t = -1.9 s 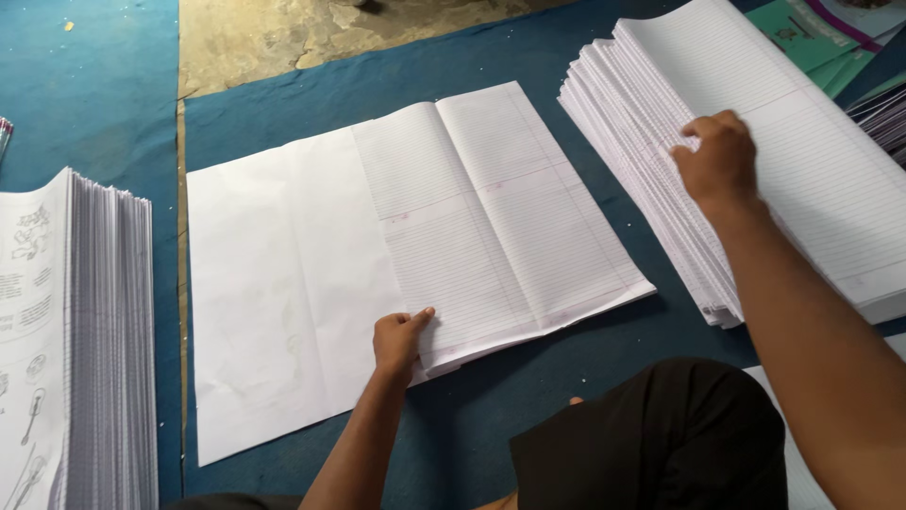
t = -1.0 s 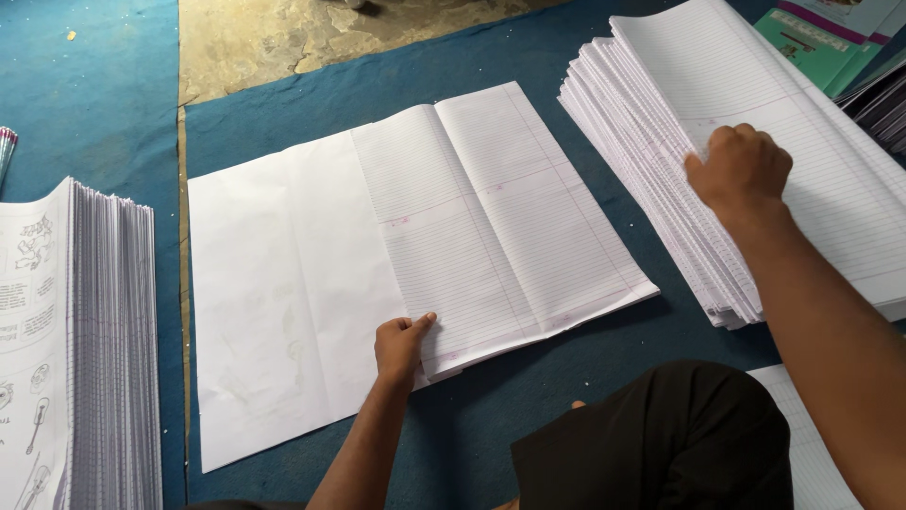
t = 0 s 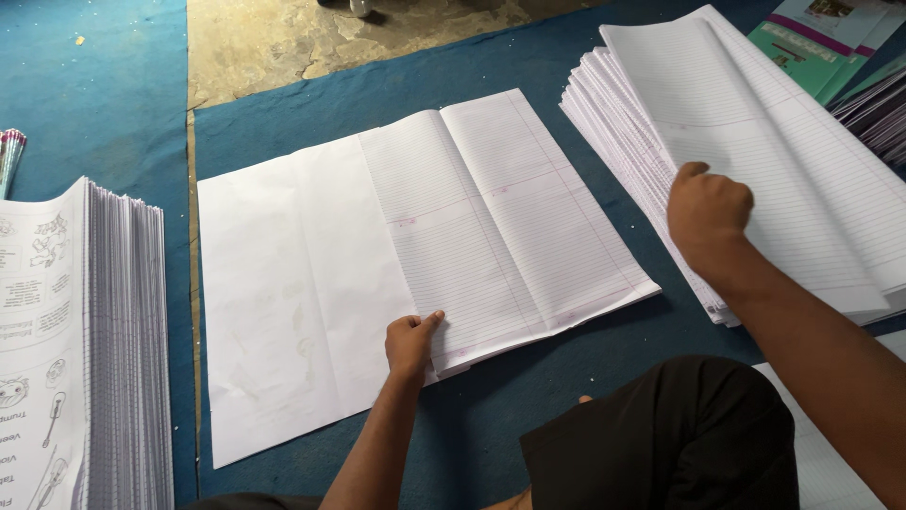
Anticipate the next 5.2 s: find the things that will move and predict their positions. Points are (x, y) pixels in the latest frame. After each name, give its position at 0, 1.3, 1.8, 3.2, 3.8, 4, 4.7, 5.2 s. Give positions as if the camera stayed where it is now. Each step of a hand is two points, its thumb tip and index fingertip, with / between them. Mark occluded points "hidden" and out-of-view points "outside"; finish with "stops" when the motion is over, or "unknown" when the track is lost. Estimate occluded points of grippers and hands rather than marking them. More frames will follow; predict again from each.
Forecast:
folded bundle of ruled paper: (733, 159) (559, 192) (559, 193) (552, 197) (548, 194) (550, 186) hidden hidden
large ruled paper sheet: (495, 225) (486, 223) (487, 224) (489, 218) (481, 194) (503, 199) (537, 190) (543, 202)
left hand: (439, 313)/(434, 331) (445, 308)/(441, 326) (443, 307)/(439, 326) (442, 303)/(442, 318) (525, 235)/(529, 242) (559, 225)/(561, 234) (600, 229)/(605, 243) (541, 278)/(528, 272)
right hand: (686, 210)/(707, 164) (590, 195)/(596, 174) (593, 204)/(596, 184) (591, 207)/(594, 192) (586, 210)/(604, 186) (581, 207)/(600, 190) (578, 208)/(592, 216) (600, 220)/(613, 220)

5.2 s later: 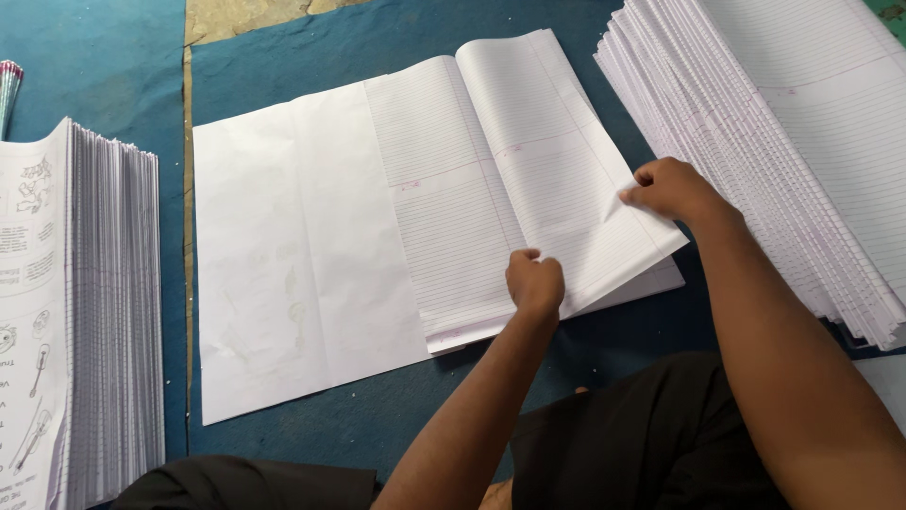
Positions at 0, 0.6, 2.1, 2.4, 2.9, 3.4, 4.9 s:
large ruled paper sheet: (559, 177) (565, 179) (525, 193) (522, 191) (521, 191) (478, 187) (381, 229)
white sheet printed with instrument pictures: (304, 249) (304, 249) (304, 249) (304, 249) (304, 249) (304, 249) (276, 264)
left hand: (549, 264)/(537, 255) (560, 269)/(557, 276) (507, 292)/(507, 288) (506, 301)/(500, 291) (502, 302)/(495, 296) (436, 297)/(435, 306) (222, 355)/(219, 360)
right hand: (623, 201)/(638, 200) (628, 217)/(648, 204) (570, 257)/(592, 240) (563, 249)/(587, 240) (560, 231)/(572, 226) (520, 235)/(521, 224) (430, 281)/(436, 273)

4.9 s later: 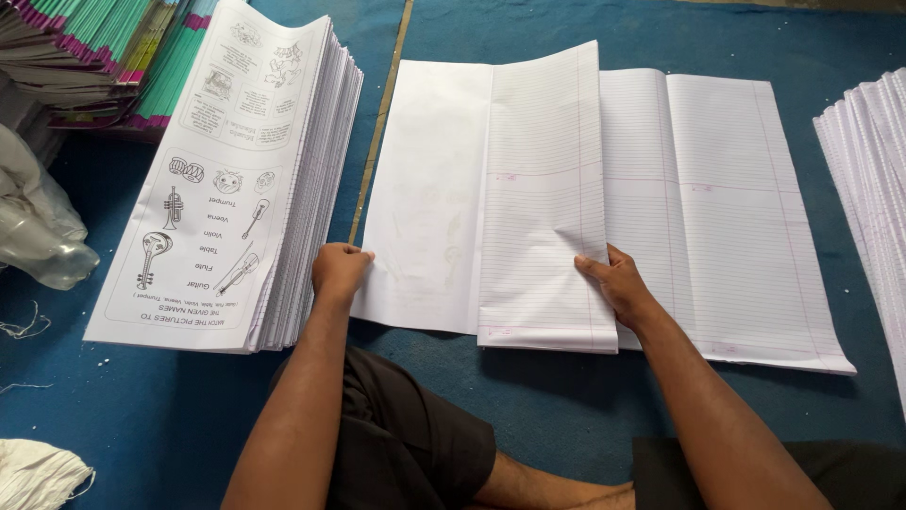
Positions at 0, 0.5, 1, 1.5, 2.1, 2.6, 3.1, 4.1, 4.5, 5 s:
white sheet printed with instrument pictures: (428, 198) (430, 200) (429, 198) (427, 197) (423, 195) (421, 194) (419, 192) (430, 188) (439, 173) (472, 175)
left hand: (371, 258)/(364, 261) (389, 257)/(376, 265) (370, 255)/(358, 242) (362, 262)/(353, 267) (370, 248)/(354, 237) (365, 242)/(349, 230) (362, 239)/(351, 232) (388, 221)/(384, 241) (418, 214)/(417, 225) (470, 208)/(463, 228)

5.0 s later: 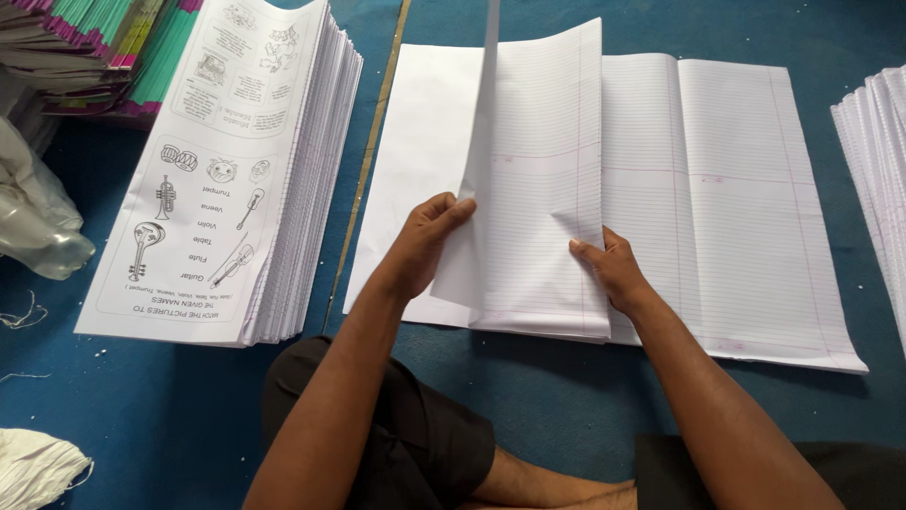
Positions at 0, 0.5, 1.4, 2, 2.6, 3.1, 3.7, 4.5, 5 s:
white sheet printed with instrument pictures: (474, 170) (505, 170) (539, 189) (538, 188) (539, 191) (504, 184) (500, 181) (508, 175) (510, 104)
left hand: (472, 204)/(466, 224) (511, 210)/(502, 230) (550, 240)/(550, 256) (469, 240)/(472, 244) (495, 252)/(500, 254) (452, 235)/(456, 238) (462, 240)/(467, 242) (463, 242)/(476, 249) (445, 116)/(455, 117)
right hand: (573, 242)/(570, 237) (571, 241)/(568, 231) (572, 232)/(568, 239) (573, 242)/(570, 238) (570, 244)/(568, 244) (552, 245)/(551, 245) (551, 224)/(550, 235) (552, 260)/(551, 242) (572, 232)/(561, 221)

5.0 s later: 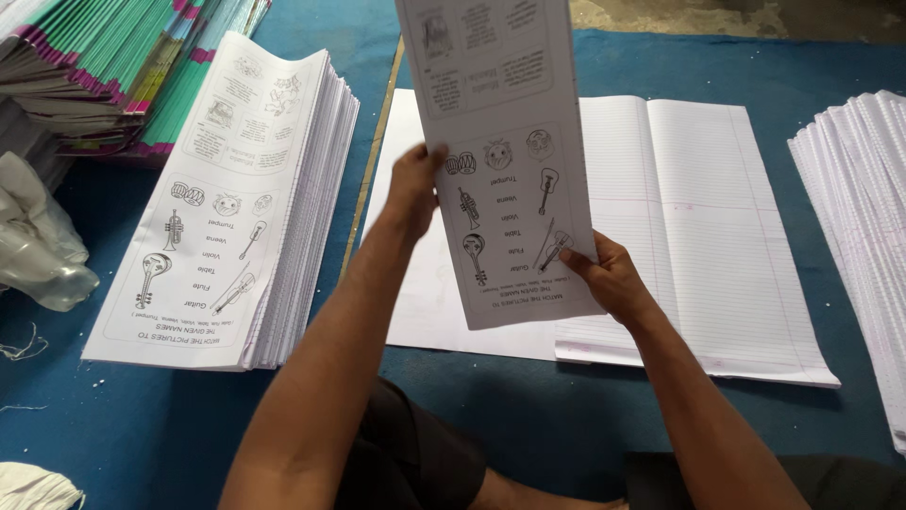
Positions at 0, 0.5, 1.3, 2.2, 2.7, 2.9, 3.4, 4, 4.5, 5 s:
white sheet printed with instrument pictures: (503, 135) (518, 124) (542, 147) (544, 145) (491, 95) (430, 95) (269, 158) (234, 191) stops
left hand: (442, 146)/(451, 147) (454, 139)/(465, 137) (476, 206)/(483, 215) (480, 219)/(483, 232) (429, 168)/(430, 183) (373, 154)/(374, 157) (217, 198)/(216, 193) (185, 226)/(180, 223) (183, 213)/(151, 203) (174, 217)/(181, 221)
right hand: (564, 253)/(553, 243) (571, 222)/(579, 206) (578, 211)/(578, 194) (572, 226)/(568, 210) (533, 202)/(535, 188) (478, 201)/(477, 181) (317, 234)/(322, 221) (270, 255)/(298, 232) (278, 255)/(318, 213) (264, 258)/(315, 214)

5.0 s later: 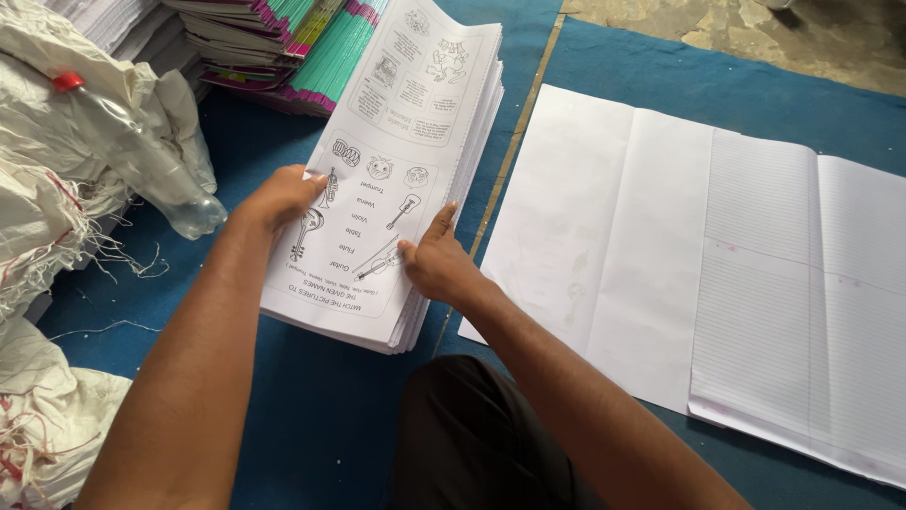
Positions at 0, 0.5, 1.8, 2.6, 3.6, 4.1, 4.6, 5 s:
left hand: (324, 178)/(323, 182) (324, 180)/(332, 128) (382, 174)/(350, 118) (406, 124)/(378, 67) (405, 131)/(376, 75) (405, 132)/(375, 75) (399, 135)/(352, 59) (362, 193)/(311, 146)
right hand: (403, 242)/(459, 206) (399, 244)/(453, 207) (410, 186)/(444, 138) (420, 194)/(452, 153) (432, 170)/(476, 115) (414, 179)/(452, 131) (385, 231)/(422, 174) (390, 229)/(427, 172)

